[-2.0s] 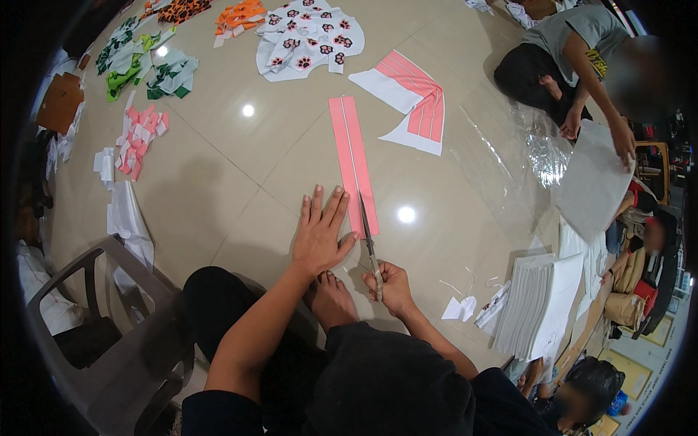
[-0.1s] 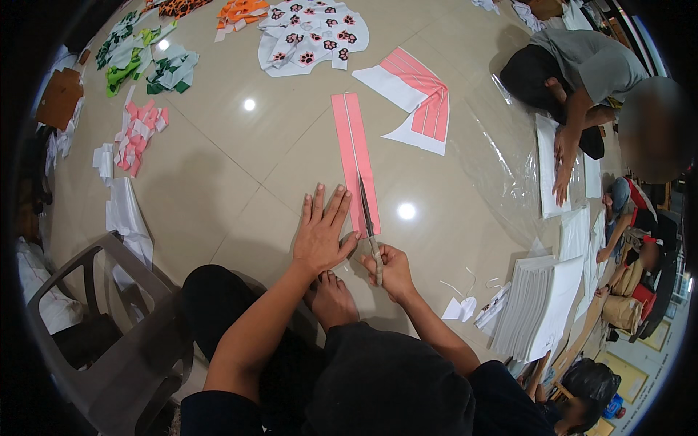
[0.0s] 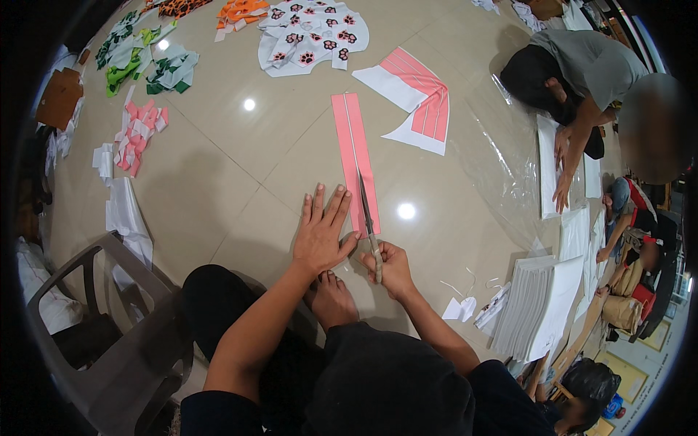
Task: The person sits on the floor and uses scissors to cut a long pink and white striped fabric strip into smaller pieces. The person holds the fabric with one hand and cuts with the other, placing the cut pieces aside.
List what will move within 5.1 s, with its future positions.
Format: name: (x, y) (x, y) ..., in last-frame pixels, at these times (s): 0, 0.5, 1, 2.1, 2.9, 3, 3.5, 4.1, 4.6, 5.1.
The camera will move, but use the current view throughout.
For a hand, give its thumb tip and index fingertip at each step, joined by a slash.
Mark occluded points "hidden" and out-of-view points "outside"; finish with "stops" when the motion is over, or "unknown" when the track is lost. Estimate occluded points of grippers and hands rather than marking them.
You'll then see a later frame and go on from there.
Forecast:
long metal scissors: (370, 225) (370, 223) (369, 215) (368, 206) (367, 199) (367, 198) (367, 198) (365, 190) (366, 191) (364, 184)
right hand: (359, 254)/(371, 258) (361, 252)/(372, 256) (359, 242)/(365, 246) (358, 234)/(363, 237) (359, 230)/(365, 232) (359, 230)/(365, 232) (359, 230)/(365, 231) (358, 220)/(365, 222) stops

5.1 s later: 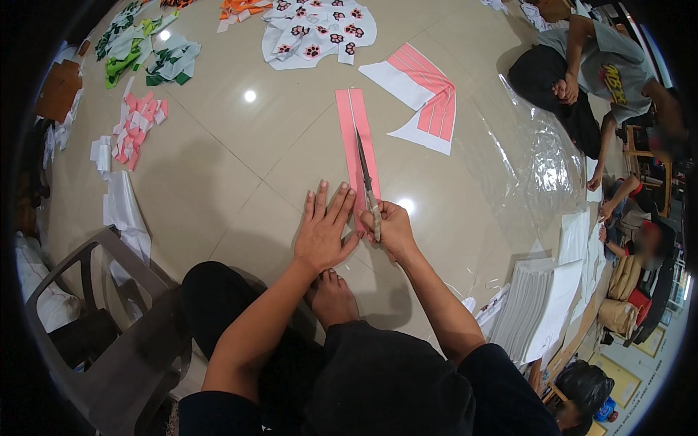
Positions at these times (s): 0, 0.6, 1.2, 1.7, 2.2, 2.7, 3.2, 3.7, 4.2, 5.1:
long metal scissors: (368, 182) (368, 175) (367, 175) (367, 165) (367, 165) (367, 162) (367, 159) (368, 158) (366, 152) (366, 147)
left hand: (357, 233)/(351, 189) (358, 233)/(351, 189) (359, 233)/(350, 190) (359, 232)/(351, 190) (363, 247)/(372, 222) (362, 249)/(376, 226) stops
right hand: (360, 213)/(368, 216) (360, 203)/(364, 208) (361, 204)/(365, 206) (361, 193)/(368, 198) (360, 193)/(370, 198) (361, 191)/(370, 194) (361, 188)/(370, 191) (361, 189)/(371, 192) (361, 183)/(368, 186) (360, 175)/(370, 180)

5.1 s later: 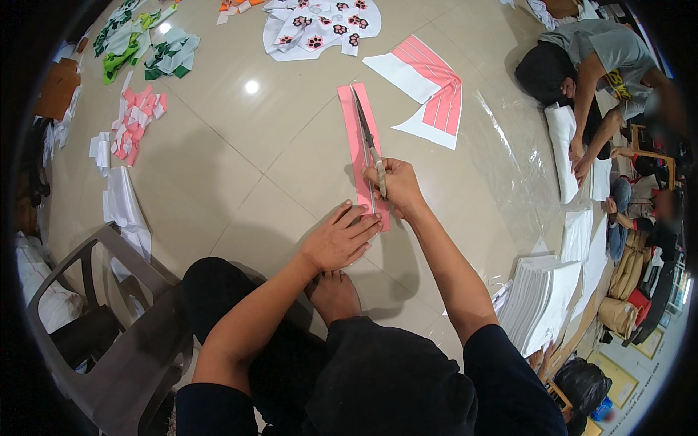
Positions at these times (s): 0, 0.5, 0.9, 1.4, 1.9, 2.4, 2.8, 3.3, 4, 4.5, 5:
long metal scissors: (370, 141) (371, 141) (368, 138) (367, 135) (368, 135) (369, 133) (370, 133) (370, 134) (447, 227) (452, 259) (439, 261)
narrow pink fabric strip: hidden hidden hidden hidden hidden hidden hidden hidden (393, 208) (196, 140) hidden
left hand: (366, 246)/(381, 224) (366, 247)/(380, 226) (366, 247)/(381, 225) (365, 247)/(381, 227) (366, 247)/(382, 226) (365, 248)/(382, 226) (365, 249)/(381, 227) (365, 248)/(380, 227) (393, 237)/(404, 221) (170, 135)/(169, 121) (265, 146)/(267, 122)
right hand: (363, 169)/(374, 174) (364, 171)/(375, 174) (363, 168)/(369, 171) (359, 165)/(365, 169) (361, 165)/(370, 168) (361, 162)/(372, 166) (364, 162)/(375, 165) (365, 160)/(374, 165) (429, 245)/(432, 254) (436, 276)/(439, 284) (425, 281)/(431, 288)

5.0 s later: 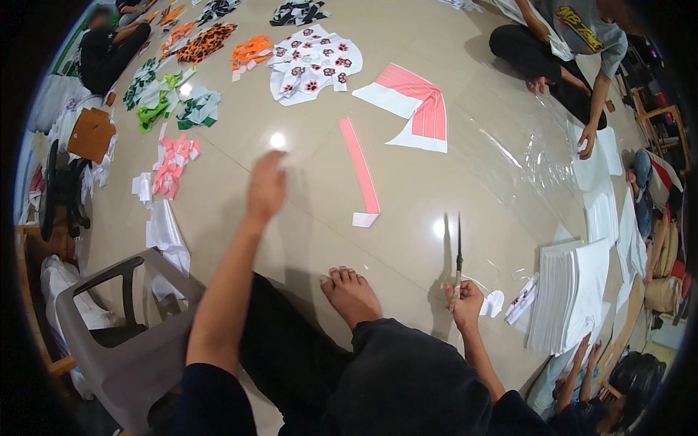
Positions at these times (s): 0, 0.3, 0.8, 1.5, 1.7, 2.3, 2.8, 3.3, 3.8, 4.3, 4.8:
long metal scissors: (458, 264) (451, 262) (439, 256) (431, 275) (424, 280) (422, 287) (421, 287) (423, 281) stops
pink fabric strip with white edge: (361, 171) (360, 170) (364, 187) (359, 175) (364, 167) (366, 177) (368, 179) (372, 180) (372, 179) (372, 179) hidden
left hand: (283, 174)/(282, 154) (364, 226)/(362, 215) (390, 254)/(389, 245) (358, 176)/(347, 139) (377, 197)/(360, 157) (385, 238)/(370, 194) stops
right hand: (447, 285)/(454, 292) (440, 287)/(446, 292) (429, 282)/(436, 287) (421, 300)/(428, 305) (414, 305)/(426, 310) (419, 312)/(431, 315) (421, 313)/(429, 315) (423, 310)/(431, 312) (418, 309)/(426, 309) stops

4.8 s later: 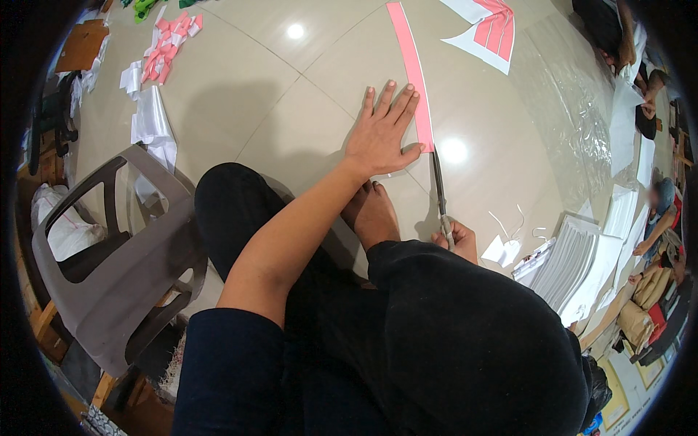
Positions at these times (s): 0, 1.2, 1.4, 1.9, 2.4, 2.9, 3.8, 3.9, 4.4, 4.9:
long metal scissors: (442, 202) (440, 191) (441, 191) (440, 191) (440, 191) (441, 187) (439, 183) stops
right hand: (432, 232)/(441, 237) (430, 222)/(441, 227) (430, 222)/(441, 228) (429, 223)/(439, 229) (429, 223)/(440, 229) (430, 220)/(441, 225) (429, 216)/(440, 221) (428, 214)/(440, 218) stops

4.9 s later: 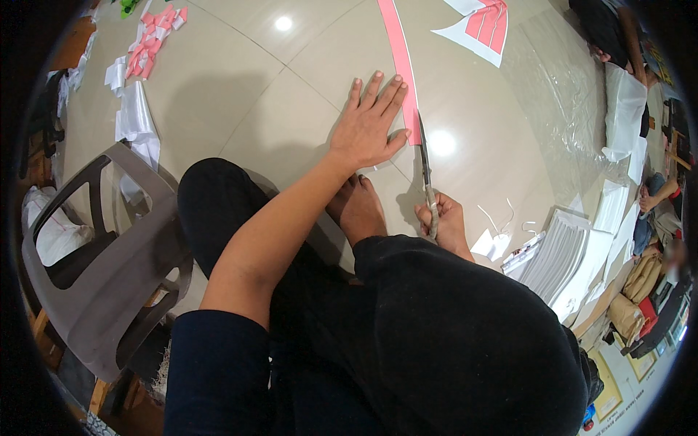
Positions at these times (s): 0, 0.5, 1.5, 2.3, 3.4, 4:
long metal scissors: (426, 172) (426, 169) (424, 162) (422, 153) (421, 147) (421, 142)
right hand: (415, 205)/(426, 210) (414, 202)/(425, 207) (412, 196)/(422, 201) (410, 188)/(420, 192) (409, 180)/(418, 185) (409, 174)/(418, 180)

